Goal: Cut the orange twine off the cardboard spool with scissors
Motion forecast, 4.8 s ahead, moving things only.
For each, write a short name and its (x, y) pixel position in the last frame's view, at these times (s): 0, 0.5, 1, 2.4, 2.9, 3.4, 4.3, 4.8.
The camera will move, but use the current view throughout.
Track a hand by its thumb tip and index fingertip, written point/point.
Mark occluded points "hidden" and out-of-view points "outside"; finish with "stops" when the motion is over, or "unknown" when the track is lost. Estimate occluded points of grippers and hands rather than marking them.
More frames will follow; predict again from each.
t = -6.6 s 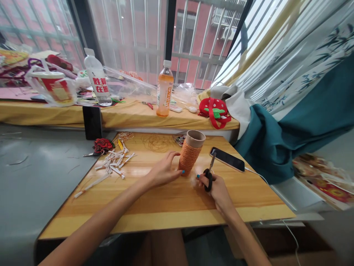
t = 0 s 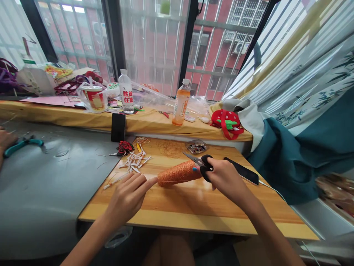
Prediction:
cardboard spool of orange twine: (180, 174) (190, 161) (189, 160) (199, 157) stops
black-handled scissors: (201, 163) (196, 143) (188, 141) (206, 174) (206, 173) (207, 171) (209, 171) (211, 170)
strand of orange twine: (171, 181) (175, 175) (177, 181) (180, 172) (181, 175) (182, 179) (184, 177) (187, 181)
left hand: (149, 185)/(160, 179) (155, 184)/(162, 181) (161, 192)/(167, 192) (155, 187)/(162, 183) (154, 191)/(162, 189) (155, 196)/(163, 196) (150, 194)/(160, 195) (157, 199)/(164, 200)
right hand: (206, 167)/(206, 172) (204, 142)/(203, 143) (193, 146)/(196, 143) (207, 175)/(200, 186) (210, 179)/(201, 185) (209, 176)/(203, 184) (210, 177)/(207, 184) unknown

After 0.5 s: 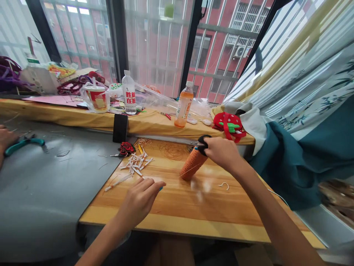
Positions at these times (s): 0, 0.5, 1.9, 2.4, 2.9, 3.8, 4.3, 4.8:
cardboard spool of orange twine: (192, 164) (192, 163) (203, 160) stops
black-handled scissors: (199, 146) (192, 143) (209, 177) (209, 177) (210, 174) (212, 175) (214, 174) (216, 172)
strand of orange twine: (178, 178) (180, 184) (183, 175) (184, 179) (185, 182) (187, 181) (190, 184) (188, 185)
left hand: (157, 188)/(165, 184) (164, 195)/(170, 195) (158, 190)/(165, 186) (157, 195)/(165, 193) (158, 199)/(165, 199) (152, 197)/(163, 198) (159, 203)/(167, 204) (157, 203)/(167, 202)
right hand: (207, 145)/(206, 146) (196, 149)/(199, 146) (211, 179)/(203, 190) (214, 183)/(203, 189) (212, 180)/(206, 187) (213, 181)/(209, 188) unknown

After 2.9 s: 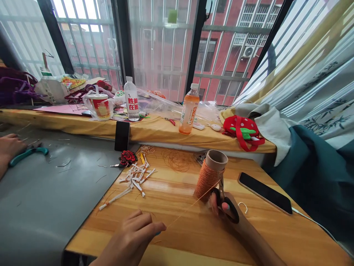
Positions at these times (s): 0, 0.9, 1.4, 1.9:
black-handled scissors: (222, 196) (225, 196) (228, 195) (230, 194)
left hand: (155, 230)/(165, 229) (149, 226)/(162, 227) (157, 235)/(167, 235) (156, 231)/(168, 230)

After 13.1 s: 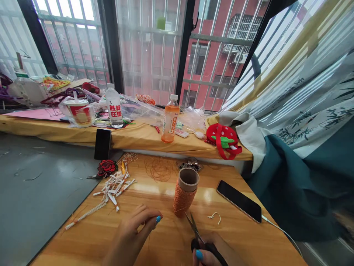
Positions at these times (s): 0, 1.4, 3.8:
cardboard spool of orange twine: (185, 192) (185, 192) (144, 115)
black-handled scissors: (199, 239) (194, 241) (195, 212)
left hand: (157, 216)/(161, 218) (150, 223)/(153, 229) (149, 125)/(137, 113)
right hand: (194, 252)/(193, 263) (189, 245)/(195, 262) (194, 224)/(194, 207)

